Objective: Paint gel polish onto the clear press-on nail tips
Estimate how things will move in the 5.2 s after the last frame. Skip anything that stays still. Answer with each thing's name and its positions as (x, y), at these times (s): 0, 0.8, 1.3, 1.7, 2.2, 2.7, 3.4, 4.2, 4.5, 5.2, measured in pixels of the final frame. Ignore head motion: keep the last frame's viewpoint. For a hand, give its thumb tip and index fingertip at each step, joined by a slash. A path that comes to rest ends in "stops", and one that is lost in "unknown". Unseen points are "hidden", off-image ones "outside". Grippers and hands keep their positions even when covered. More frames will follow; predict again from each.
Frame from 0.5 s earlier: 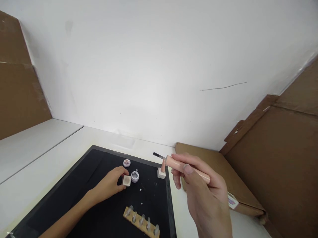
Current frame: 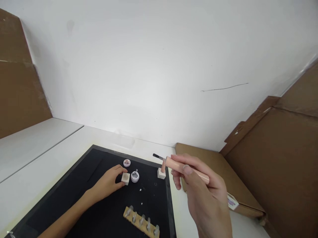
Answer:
pink-handled polish brush cap: (184, 169) (183, 170) (184, 172) (184, 172) (182, 172) (182, 171) (170, 150) (154, 146) (152, 147) (150, 149)
clear nail tip on metal holder: (142, 219) (142, 219) (142, 219) (141, 221) (141, 220) (143, 215) (145, 162) (132, 149) (131, 150) (126, 151)
left hand: (123, 183)/(128, 175) (122, 216)/(140, 186) (134, 230)/(150, 205) (137, 221)/(151, 203) (136, 220)/(150, 200) (138, 217)/(150, 197) (146, 163)/(152, 143) (140, 160)/(140, 160) (139, 157)/(142, 162) (137, 161)/(136, 163)
right hand: (180, 160)/(170, 158) (179, 162)/(170, 159) (180, 164)/(170, 160) (180, 164)/(170, 159) (179, 163)/(169, 160) (178, 164)/(168, 160) (162, 153)/(155, 143) (144, 154)/(143, 143) (142, 155)/(142, 145) (143, 155)/(139, 148)

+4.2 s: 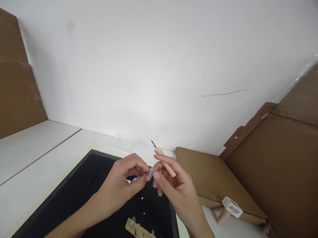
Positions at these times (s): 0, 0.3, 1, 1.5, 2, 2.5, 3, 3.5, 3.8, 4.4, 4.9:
pink-handled polish brush cap: (164, 161) (163, 162) (161, 164) (159, 165) (159, 166) (158, 167) (159, 166) (160, 168) (168, 169) (174, 172) (175, 180)
clear nail tip on metal holder: (150, 174) (150, 177) (146, 177) (145, 179) (146, 178) (146, 178) (147, 175) (145, 178) (139, 160) (139, 158) (144, 167)
left hand: (148, 175)/(148, 175) (148, 172)/(151, 179) (146, 177)/(145, 180) (147, 177)/(143, 182) (149, 174)/(147, 178) (148, 175)/(141, 181) (141, 166)/(151, 172) (149, 182)/(147, 179) (146, 165)/(143, 162) (142, 160)/(142, 160) (145, 168)/(145, 172)
right hand: (155, 170)/(152, 156) (153, 172)/(151, 159) (153, 172)/(148, 162) (150, 175)/(145, 166) (148, 179)/(144, 168) (145, 181)/(141, 169) (146, 178)/(143, 166) (144, 180)/(143, 166) (164, 172)/(153, 167) (172, 174)/(166, 169) (169, 177)/(165, 172)

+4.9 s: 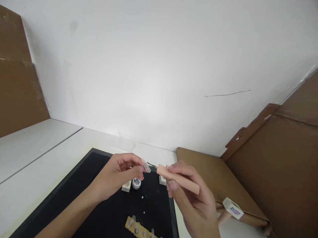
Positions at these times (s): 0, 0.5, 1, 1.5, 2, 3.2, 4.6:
pink-handled polish brush cap: (176, 179) (172, 184) (174, 190) (174, 184) (182, 187) (170, 185) (176, 193)
clear nail tip on metal holder: (146, 166) (148, 170) (147, 169) (149, 174) (148, 172) (149, 172) (147, 170)
right hand: (171, 176)/(166, 171) (164, 183)/(160, 181) (166, 189)/(161, 188) (169, 184)/(162, 182) (184, 189)/(170, 192) (163, 181)/(156, 176) (168, 183)/(162, 186)

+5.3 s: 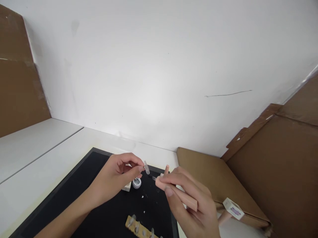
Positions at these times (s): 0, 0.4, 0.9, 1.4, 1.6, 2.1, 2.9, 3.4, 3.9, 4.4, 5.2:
pink-handled polish brush cap: (175, 193) (171, 191) (171, 188) (178, 189) (174, 186) (172, 187) (170, 187) (169, 188) (177, 188) (178, 197) (174, 194)
clear nail tip on metal holder: (147, 168) (150, 170) (149, 172) (148, 173) (148, 177) (147, 177) (147, 180) (146, 183) (145, 179) (144, 176) (145, 185)
left hand: (145, 166)/(146, 171) (147, 169)/(149, 173) (147, 169)/(148, 173) (147, 171)/(147, 176) (148, 174)/(147, 177) (147, 175)/(148, 175) (148, 182)/(148, 180) (148, 185)/(148, 183) (146, 181)/(147, 183) (146, 174)/(148, 174) (147, 178)/(148, 179)
right hand: (167, 183)/(159, 184) (163, 183)/(156, 181) (163, 181)/(156, 178) (169, 179)/(161, 179) (165, 179)/(158, 176) (164, 185)/(155, 180) (164, 185)/(158, 180) (166, 188)/(155, 186) (169, 184)/(161, 179) (169, 188)/(160, 189) (163, 189)/(156, 186)

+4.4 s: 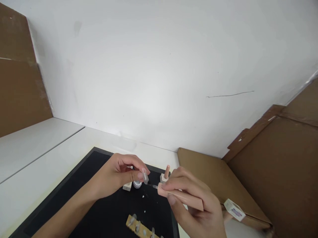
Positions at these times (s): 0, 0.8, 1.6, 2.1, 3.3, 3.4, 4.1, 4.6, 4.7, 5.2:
clear nail tip on metal holder: (145, 176) (145, 184) (144, 182) (143, 179) (149, 173) (150, 172) (151, 174) (150, 173) stops
right hand: (169, 188)/(160, 189) (163, 188)/(157, 186) (172, 189)/(164, 195) (172, 188)/(166, 195) (169, 187)/(159, 187) (171, 187)/(162, 187) (167, 187)/(159, 190) (168, 189)/(160, 194) (170, 187)/(161, 188) (171, 185)/(164, 182)

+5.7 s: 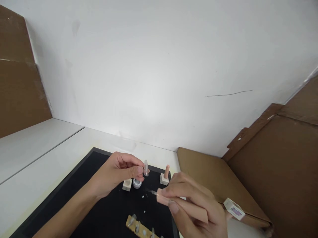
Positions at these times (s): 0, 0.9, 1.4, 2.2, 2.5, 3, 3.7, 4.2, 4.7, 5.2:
pink-handled polish brush cap: (180, 205) (178, 199) (177, 198) (181, 202) (184, 197) (182, 191) (185, 192) (181, 197) (179, 197) (181, 193)
clear nail tip on metal holder: (146, 169) (148, 171) (147, 170) (147, 173) (147, 178) (147, 179) (149, 183) stops
left hand: (146, 168)/(147, 171) (146, 165)/(149, 175) (146, 164)/(148, 176) (146, 167)/(148, 177) (145, 170)/(148, 181) (142, 169)/(147, 181) (137, 174)/(150, 180) stops
right hand: (168, 192)/(162, 197) (170, 191)/(159, 184) (170, 187)/(159, 183) (173, 194)/(162, 190) (174, 186)/(165, 186) (174, 184)/(164, 181) (177, 186)/(167, 181) (172, 189)/(161, 187) (170, 189)/(159, 188) (173, 188)/(161, 184)

